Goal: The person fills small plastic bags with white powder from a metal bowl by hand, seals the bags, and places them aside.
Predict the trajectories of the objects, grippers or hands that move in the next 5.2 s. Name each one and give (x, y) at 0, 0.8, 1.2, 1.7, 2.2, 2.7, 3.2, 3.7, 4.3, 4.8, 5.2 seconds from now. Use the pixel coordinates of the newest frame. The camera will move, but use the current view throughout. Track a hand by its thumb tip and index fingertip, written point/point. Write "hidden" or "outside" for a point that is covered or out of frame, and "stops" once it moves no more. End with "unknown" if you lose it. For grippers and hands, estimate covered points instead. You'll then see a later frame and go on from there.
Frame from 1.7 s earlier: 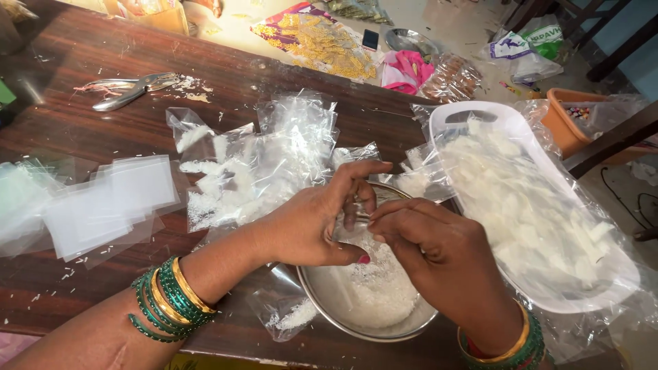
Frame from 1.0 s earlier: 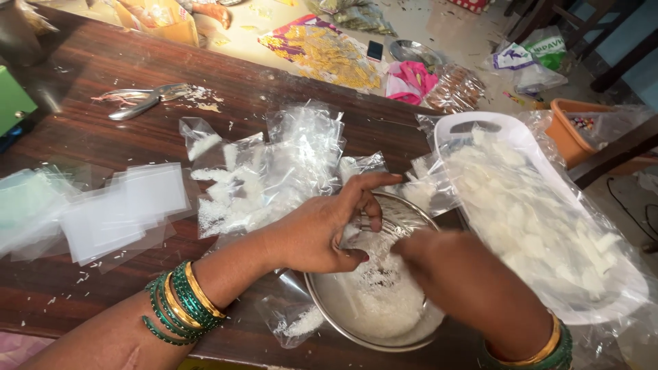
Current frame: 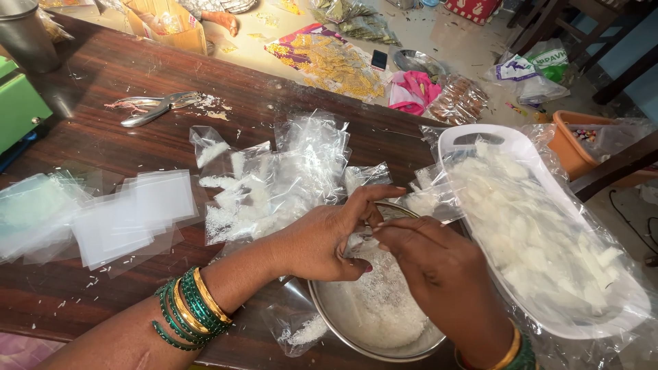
small clear plastic bag: (359, 243) (355, 247) (375, 228) (381, 234) (379, 247) (270, 114) (263, 140) stops
small clear plastic bag: hidden hidden hidden hidden hidden hidden hidden (152, 202) (234, 180) (384, 202) (378, 210)
left hand: (364, 272)/(399, 188) (358, 276)/(399, 189) (378, 255)/(377, 221) (371, 221)/(374, 231) (374, 253)/(371, 242) (260, 122)/(259, 115) (254, 158)/(250, 138) (175, 201)/(149, 187) (238, 188)/(236, 187) (368, 199)/(368, 209) (367, 187)/(376, 216)
right hand: (396, 246)/(382, 231) (379, 260)/(368, 240) (404, 230)/(407, 226) (392, 229)/(396, 226) (379, 241)/(390, 230) (395, 216)/(398, 215) (404, 212)/(409, 214) (403, 216)/(406, 217) (392, 245)/(388, 207) (413, 223)/(399, 195) (403, 210)/(403, 210)

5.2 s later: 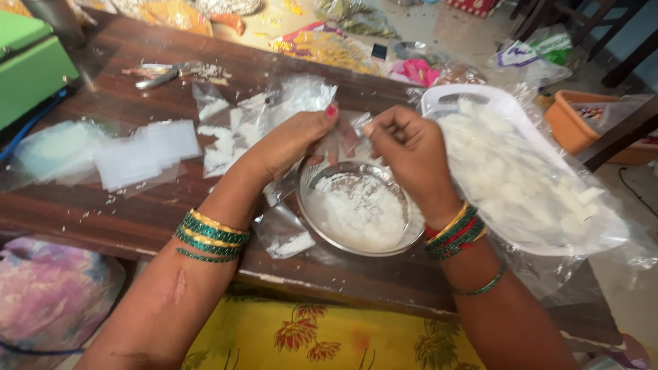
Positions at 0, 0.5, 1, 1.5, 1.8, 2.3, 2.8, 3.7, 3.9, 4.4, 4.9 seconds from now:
small clear plastic bag: (347, 134) (354, 139) (342, 151) (347, 144) (344, 144) (344, 154) (348, 146) (341, 154) stops
left hand: (335, 111)/(348, 143) (344, 138)/(332, 142) (349, 152)/(329, 149) (344, 146)/(346, 149) (340, 142)/(343, 149) (341, 142)/(334, 146) (346, 148)/(339, 145) (348, 180)/(356, 143) (346, 180)/(359, 142) (345, 176)/(360, 147) (343, 178)/(360, 150)
right hand: (368, 131)/(369, 132) (370, 137)/(372, 138) (357, 159)/(340, 140) (358, 151)/(361, 151) (348, 160)/(349, 156) (342, 181)/(351, 161) (351, 185)/(351, 161) (372, 168)/(355, 161) (378, 157)/(365, 151) (355, 248)/(337, 221) (371, 199)/(362, 189)

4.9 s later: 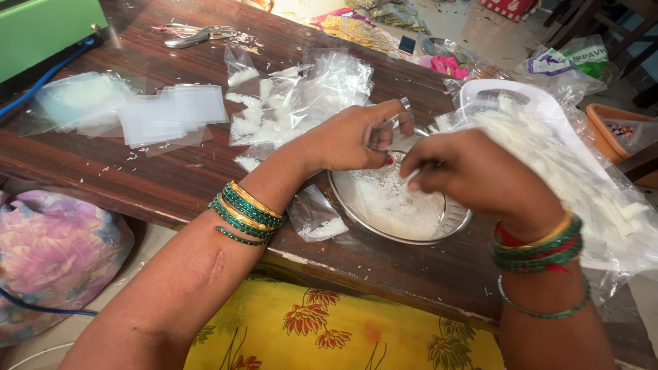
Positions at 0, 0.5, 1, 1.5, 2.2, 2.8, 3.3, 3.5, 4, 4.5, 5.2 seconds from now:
small clear plastic bag: (386, 134) (387, 135) (384, 134) (386, 134) (387, 132) (392, 111) (247, 80) (270, 91) hidden hidden hidden
small clear plastic bag: hidden hidden hidden hidden hidden hidden hidden hidden (179, 109) (191, 82) (385, 132)
left hand: (384, 162)/(405, 134) (387, 167)/(402, 126) (384, 165)/(405, 130) (383, 165)/(405, 129) (383, 164)/(402, 128) (390, 116)/(401, 109) (249, 63)/(230, 77) (300, 79)/(238, 68) (199, 108)/(174, 97) (173, 72)/(171, 74) (398, 119)/(392, 129)
right hand: (415, 186)/(406, 175) (408, 128)/(408, 113) (441, 130)/(424, 131) (394, 219)/(394, 214) (433, 116)/(421, 109) (420, 115)/(429, 107) (421, 121)/(424, 119) (420, 121)/(423, 119) (413, 130)/(419, 129) (412, 130)/(415, 129) (411, 123)/(414, 115)

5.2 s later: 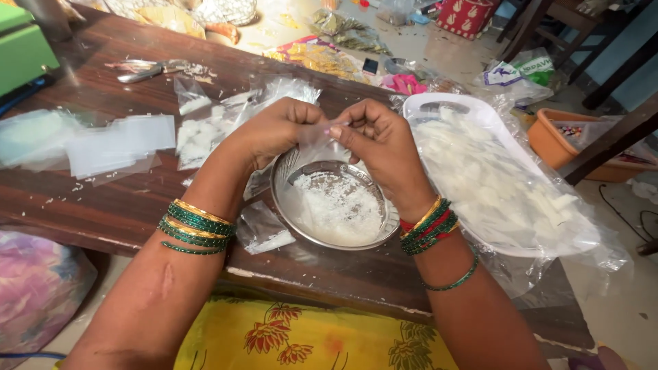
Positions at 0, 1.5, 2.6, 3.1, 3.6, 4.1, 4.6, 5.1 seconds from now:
small clear plastic bag: (319, 142) (314, 103) (328, 135) (324, 143) stops
left hand: (331, 129)/(329, 138) (308, 104)/(306, 112) (325, 139)/(321, 149) (326, 136)/(322, 137) (334, 187)/(350, 107) (332, 165)/(330, 143) (326, 168)/(340, 144) (330, 168)/(342, 144)
right hand: (335, 131)/(340, 124) (419, 138)/(405, 141) (336, 148)/(338, 141) (333, 179)/(329, 155) (348, 172)/(318, 146) (339, 163)/(323, 144) (339, 218)/(349, 211) (337, 238)/(329, 225)

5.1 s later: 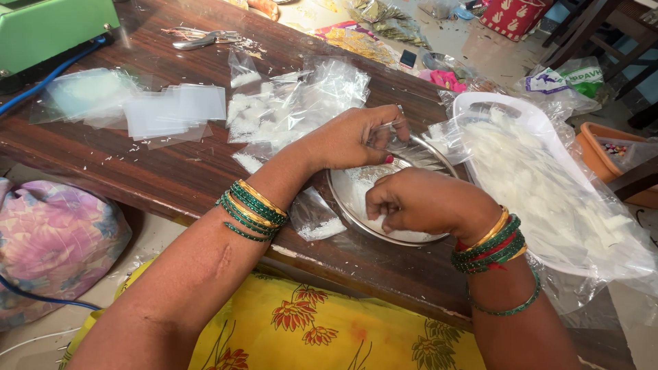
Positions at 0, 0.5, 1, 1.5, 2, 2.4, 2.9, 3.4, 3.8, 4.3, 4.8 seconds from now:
small clear plastic bag: (385, 135) (384, 134) (382, 133) (384, 132) (381, 133) (381, 133) (387, 138) (390, 131) (401, 143) (454, 138) (443, 137)
left hand: (385, 161)/(402, 137) (381, 162)/(401, 138) (379, 162)/(402, 134) (382, 163)/(401, 132) (380, 163)/(398, 134) (383, 165)/(400, 131) (400, 139)/(401, 131) (397, 138)/(392, 142) (394, 148)/(395, 144) (388, 155)/(401, 134) (391, 159)/(401, 137)
right hand: (386, 233)/(378, 219) (420, 139)/(418, 126) (428, 121)/(425, 114) (391, 226)/(390, 216) (421, 150)/(416, 145) (432, 121)/(409, 115) (407, 130)/(410, 132) (394, 139)/(414, 99) (409, 138)/(412, 122) (469, 134)/(480, 127) (452, 189)/(453, 188)

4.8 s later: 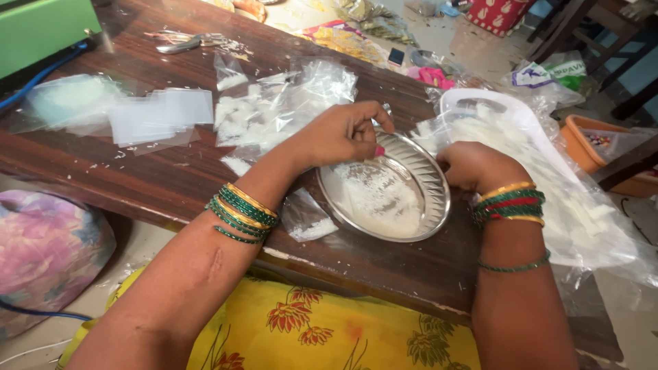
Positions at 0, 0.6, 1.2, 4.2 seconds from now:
larger clear plastic bag: hidden (467, 186) (393, 101) hidden
right hand: (439, 184)/(441, 183) (449, 169)/(456, 167) (397, 127)/(410, 117) unknown

